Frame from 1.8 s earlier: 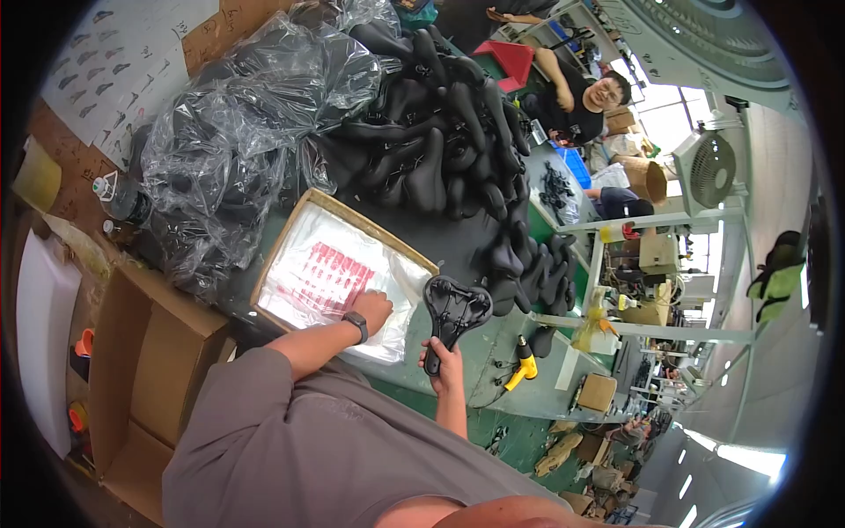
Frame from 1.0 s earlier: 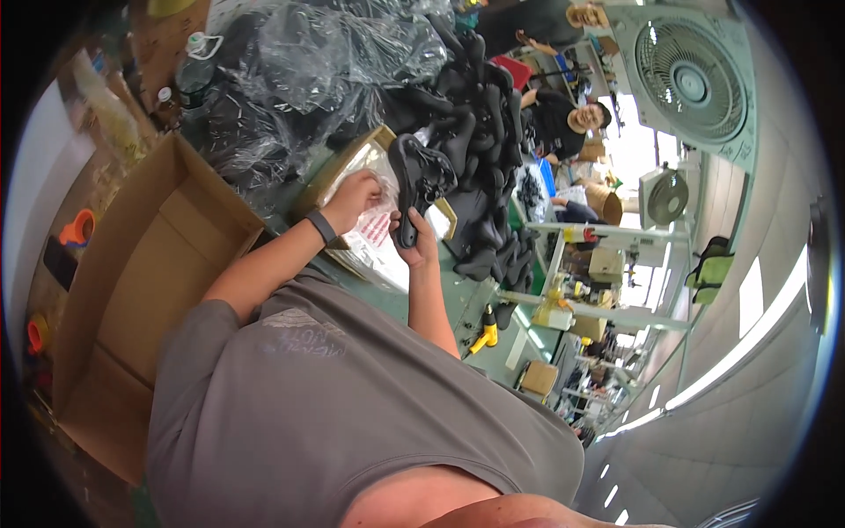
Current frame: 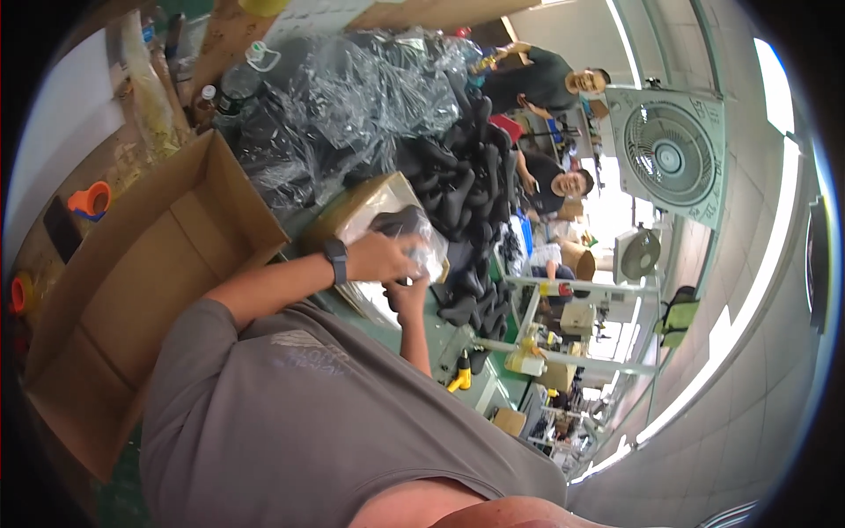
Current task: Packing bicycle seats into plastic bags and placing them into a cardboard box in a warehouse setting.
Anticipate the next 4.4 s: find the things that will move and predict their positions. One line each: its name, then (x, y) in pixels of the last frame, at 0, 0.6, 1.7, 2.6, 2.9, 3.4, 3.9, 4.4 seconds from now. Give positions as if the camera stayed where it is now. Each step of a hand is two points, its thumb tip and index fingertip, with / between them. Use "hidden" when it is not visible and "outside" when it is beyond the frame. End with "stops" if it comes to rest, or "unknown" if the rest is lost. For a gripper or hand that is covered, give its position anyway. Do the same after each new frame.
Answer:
black bicycle seat: (404, 234) (450, 217) (462, 280) hidden hidden hidden hidden hidden
clear plastic bag: (416, 247) (450, 222) (447, 283) hidden hidden hidden hidden hidden
black bicycle seat with green sticker: hidden hidden hidden hidden hidden (447, 202) (428, 284) (385, 319)
left hand: (409, 267)/(413, 265) (426, 239)/(422, 230) (410, 309)/(428, 267) (374, 282)/(380, 254) (362, 286)/(371, 261) (357, 285)/(366, 255) (358, 280)/(369, 250) (382, 284)/(377, 276)
right hand: (390, 278)/(404, 265) (432, 265)/(443, 253) (440, 307)/(438, 291) (413, 301)/(410, 298) (437, 252)/(444, 247) (439, 218)/(455, 208) (425, 303)/(430, 293) (390, 304)/(410, 304)

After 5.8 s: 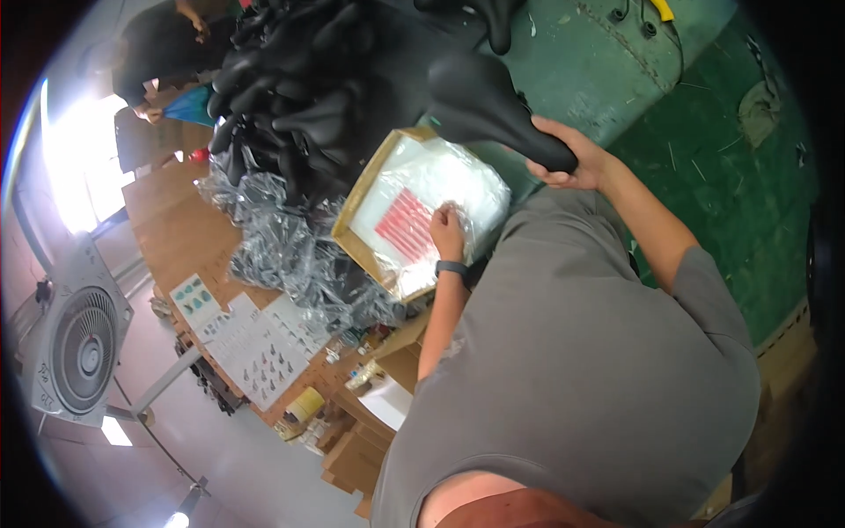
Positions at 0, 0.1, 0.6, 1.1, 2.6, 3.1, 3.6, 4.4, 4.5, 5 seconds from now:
black bicycle seat with green sticker: (488, 106) (462, 94) (436, 87) (488, 75) (534, 86) (503, 112) stops
left hand: (452, 210)/(454, 206) (453, 211)/(455, 207) (452, 214)/(454, 211) (457, 213)/(458, 210) (464, 204)/(464, 203) (455, 204)/(451, 200) (434, 219)/(422, 218) (435, 215)/(429, 215) stops
right hand: (535, 119)/(515, 152) (526, 107)/(485, 152) (521, 100)/(444, 170) (549, 124)/(503, 138) (563, 117)/(575, 95) (367, 98)/(350, 79) (165, 109)/(162, 107) (199, 77)/(193, 88) (200, 73)/(192, 86) (175, 138)/(151, 137)

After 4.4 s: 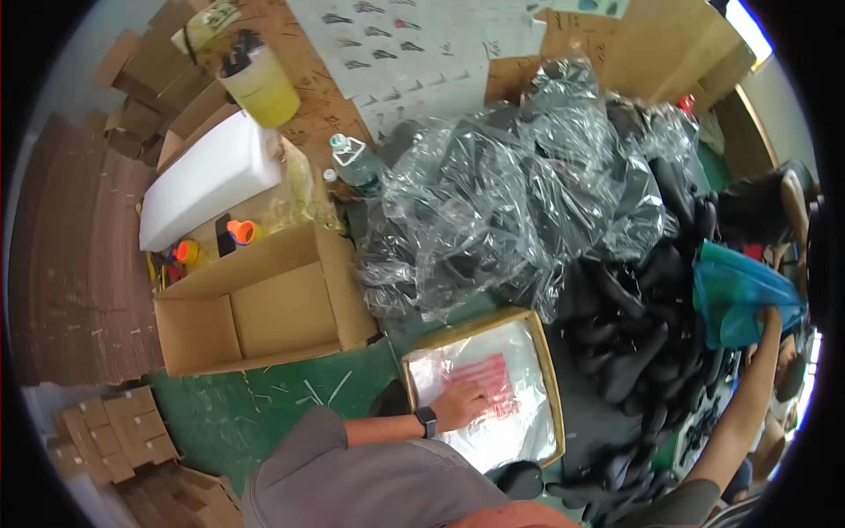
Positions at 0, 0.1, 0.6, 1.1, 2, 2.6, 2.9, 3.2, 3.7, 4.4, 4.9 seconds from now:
green drink cup: hidden hidden (773, 315) (578, 427) (526, 396) (524, 390) (515, 402) (502, 407) (482, 467) (259, 214) (262, 211)
wrapped drinking straw: hidden hidden hidden hidden hidden hidden hidden (796, 303) (529, 453) hidden hidden
left hand: (482, 408)/(485, 402) (483, 409)/(486, 402) (480, 404)/(481, 401) (562, 445)/(579, 387) (520, 418)/(524, 382) (520, 420)/(522, 374) (507, 431)/(513, 386) (496, 439)/(502, 397) (464, 487)/(488, 454) (248, 204)/(251, 202) (276, 194)/(275, 192)
right hand: (755, 301)/(758, 278) (756, 305)/(760, 280) (767, 324)/(791, 303) (592, 462)/(620, 412) (782, 262)/(779, 252) (778, 257)/(778, 243) (769, 276)/(768, 278) (806, 327)/(802, 318) (528, 451)/(523, 448) (471, 415)/(479, 398) (426, 399)/(439, 381)

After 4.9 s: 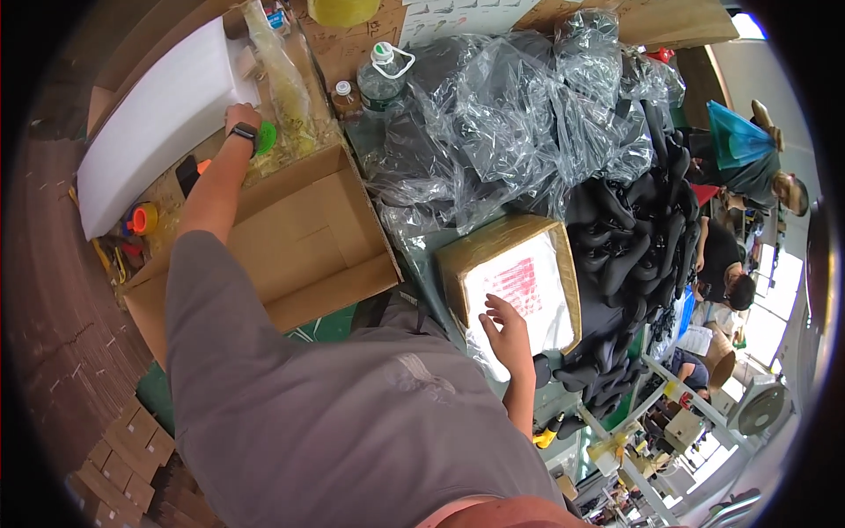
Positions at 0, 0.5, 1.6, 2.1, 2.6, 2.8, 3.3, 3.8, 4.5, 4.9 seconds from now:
black bicycle seat: (621, 269) (621, 269) (621, 269) (616, 260) (587, 395) (587, 398) (570, 395) (549, 434) (542, 402) (558, 369)
clear plastic bag: hidden hidden hidden hidden hidden hidden hidden (506, 293) (506, 293) (513, 309)
left hand: (248, 121)/(245, 120) (243, 147)/(247, 116) (597, 284)/(594, 269) (600, 264)/(599, 235) (581, 378)/(591, 383) (575, 401)/(597, 403) (591, 347)/(590, 340) (522, 344)/(521, 337) (517, 327)/(510, 322) (514, 358)/(512, 359)
right hand: (483, 316)/(489, 296) (479, 311)/(486, 292) (532, 386)/(544, 391) (564, 375)/(568, 368) (569, 390)/(560, 374) (561, 385)/(544, 381) (558, 406)/(541, 409) (532, 443)/(525, 431) (517, 407)/(518, 405) (528, 389)/(534, 367)

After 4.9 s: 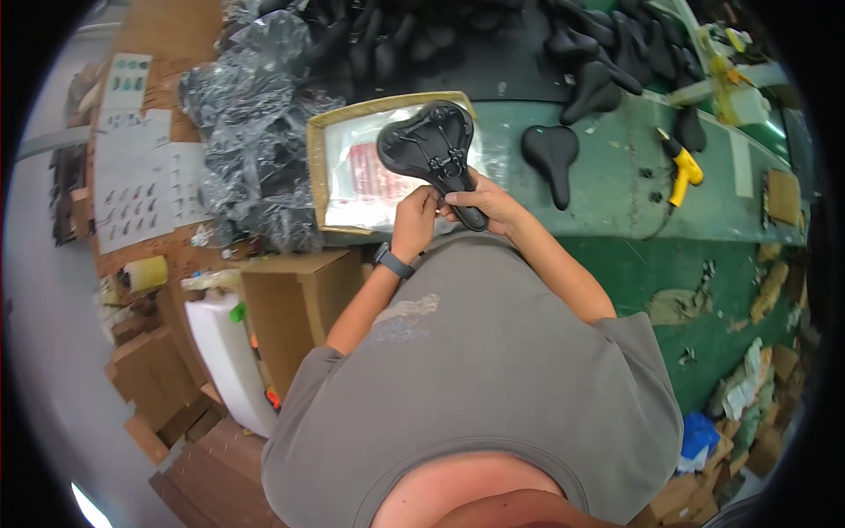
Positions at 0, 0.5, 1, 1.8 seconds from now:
black bicycle seat: (433, 152) (414, 217) (387, 183) hidden
clear plastic bag: (383, 178) (390, 232) (387, 214) hidden
left hand: (427, 195)/(435, 195) (364, 228)/(370, 230) (342, 279)/(340, 265) (263, 348)/(264, 358)
right hand: (452, 197)/(450, 174) (469, 235)/(438, 178) (415, 212)/(403, 184) (430, 134)/(460, 127)

